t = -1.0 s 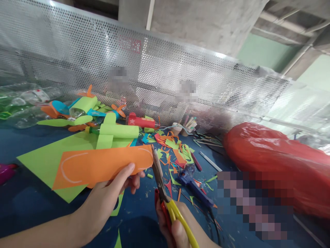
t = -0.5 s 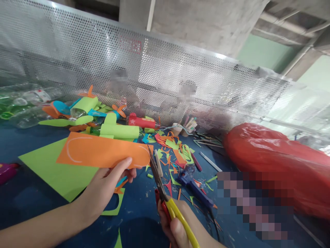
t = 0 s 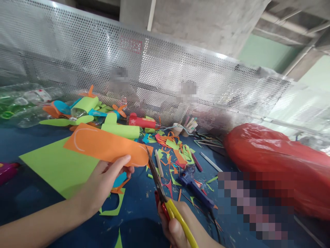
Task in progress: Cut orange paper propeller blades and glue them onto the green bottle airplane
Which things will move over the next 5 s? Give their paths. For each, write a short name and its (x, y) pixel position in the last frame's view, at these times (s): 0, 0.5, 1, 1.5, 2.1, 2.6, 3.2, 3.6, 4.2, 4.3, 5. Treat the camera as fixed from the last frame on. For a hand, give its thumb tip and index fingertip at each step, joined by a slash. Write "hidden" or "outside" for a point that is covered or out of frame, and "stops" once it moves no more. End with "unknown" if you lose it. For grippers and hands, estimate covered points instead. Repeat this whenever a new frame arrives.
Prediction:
orange paper strip: (108, 147) (110, 141) (108, 143) (105, 143) (110, 144) (116, 146) (118, 147) stops
scissors with yellow and red handles: (163, 200) (160, 204) (164, 207) (165, 207) (164, 206) (163, 205) (164, 208) (164, 210) (164, 208) (164, 208) (166, 196)
left hand: (129, 155)/(131, 162) (131, 152)/(135, 157) (140, 157)/(139, 167) (141, 161)/(142, 170) (140, 160)/(140, 172) (137, 158)/(135, 174) (140, 165)/(139, 177) (141, 166)/(139, 179) (142, 167)/(140, 183) stops
right hand: (168, 222)/(165, 225) (164, 229)/(167, 230) (172, 242)/(167, 232) (175, 242)/(168, 232) (169, 241)/(171, 227) (169, 239)/(170, 229) (173, 242)/(168, 234) (179, 246)/(168, 237) (173, 237)/(168, 231) (171, 240)/(168, 231) (172, 211)/(166, 221)

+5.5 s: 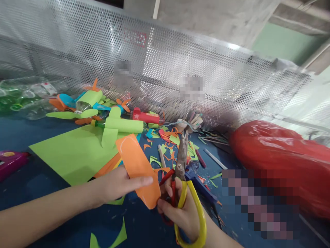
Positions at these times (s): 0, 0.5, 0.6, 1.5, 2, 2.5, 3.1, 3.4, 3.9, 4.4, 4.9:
orange paper strip: (138, 169) (147, 162) (149, 161) (141, 204) (144, 178) (142, 181) (135, 208) (146, 197) (144, 190) (142, 193) (141, 194)
scissors with yellow and red handles: (180, 180) (194, 175) (198, 173) (186, 177) (183, 188) (188, 178) (182, 181) (179, 188) (177, 191) (175, 196) (174, 195)
left hand: (152, 178)/(154, 179) (137, 152)/(141, 149) (127, 138)/(137, 146) (153, 178)/(152, 183) (145, 156)/(140, 151) (130, 137)/(141, 158) (154, 182)/(156, 179) (151, 165)/(153, 163) (147, 157)/(147, 158) (149, 163)/(147, 166) (148, 165)/(146, 166)

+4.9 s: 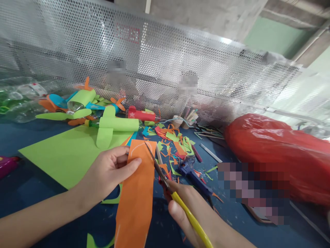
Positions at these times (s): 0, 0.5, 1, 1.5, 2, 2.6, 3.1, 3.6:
orange paper strip: (137, 191) (147, 191) (150, 190) (146, 188) (139, 187) (126, 175) stops
left hand: (143, 162)/(141, 164) (144, 161)/(144, 165) (144, 161)/(142, 167) (144, 160)/(140, 167) (143, 156)/(144, 159) (139, 152)/(138, 155) stops
right hand: (169, 203)/(166, 206) (173, 197)/(164, 210) (171, 195)/(165, 210) (171, 197)/(167, 210) (170, 195)/(168, 208) (168, 191)/(173, 210) (164, 190)/(176, 206) (165, 190)/(172, 207)

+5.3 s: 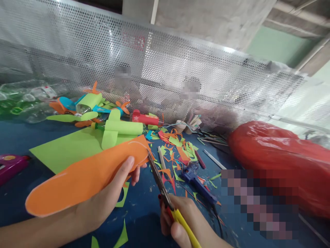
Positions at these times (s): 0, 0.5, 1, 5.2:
orange paper strip: hidden (95, 185) (86, 172) (105, 173)
right hand: (172, 231)/(169, 227) (182, 240)/(165, 231) (187, 222)/(173, 232) (178, 213)/(161, 225)

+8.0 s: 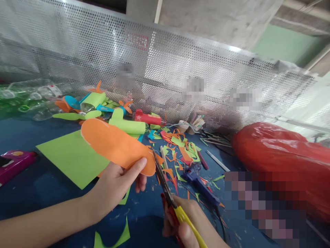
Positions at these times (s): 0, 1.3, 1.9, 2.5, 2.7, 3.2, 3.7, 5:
orange paper strip: (119, 146) (129, 136) (129, 138) (127, 141) (130, 144) (132, 145) (132, 147) (137, 150)
left hand: (148, 159)/(145, 175) (141, 153)/(138, 170) (141, 152)/(139, 169) (146, 153)/(142, 170) (149, 159)/(145, 178) (149, 160)/(147, 179) (150, 160)/(148, 179) (145, 153)/(146, 168)
right hand: (178, 226)/(174, 227) (176, 229)/(178, 227) (173, 224)/(177, 225) (178, 233)/(170, 227) (179, 238)/(167, 227) (179, 240)/(171, 227) (175, 231)/(173, 225) (179, 237)/(170, 229)

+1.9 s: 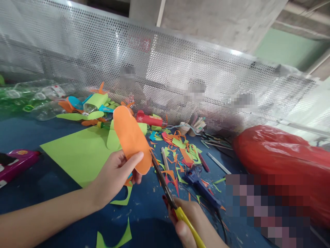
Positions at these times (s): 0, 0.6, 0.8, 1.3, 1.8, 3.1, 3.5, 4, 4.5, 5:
orange paper strip: (132, 139) (130, 143) (133, 145) (135, 146) (135, 148) (139, 151) (140, 151) (143, 157) stops
left hand: (144, 153)/(141, 170) (149, 154)/(145, 171) (151, 160)/(148, 179) (151, 162)/(149, 180) (153, 161)/(151, 180) (148, 155)/(148, 169) (148, 157)/(147, 170) (151, 162)/(149, 177) (151, 161)/(149, 176) (152, 157)/(151, 172)
right hand: (176, 225)/(178, 226) (181, 234)/(171, 229) (182, 239)/(169, 229) (182, 241)/(173, 228) (177, 232)/(175, 226) (181, 237)/(172, 230) (186, 241)/(172, 231) (187, 236)/(174, 231) (179, 228)/(177, 226) (180, 226)/(178, 226)

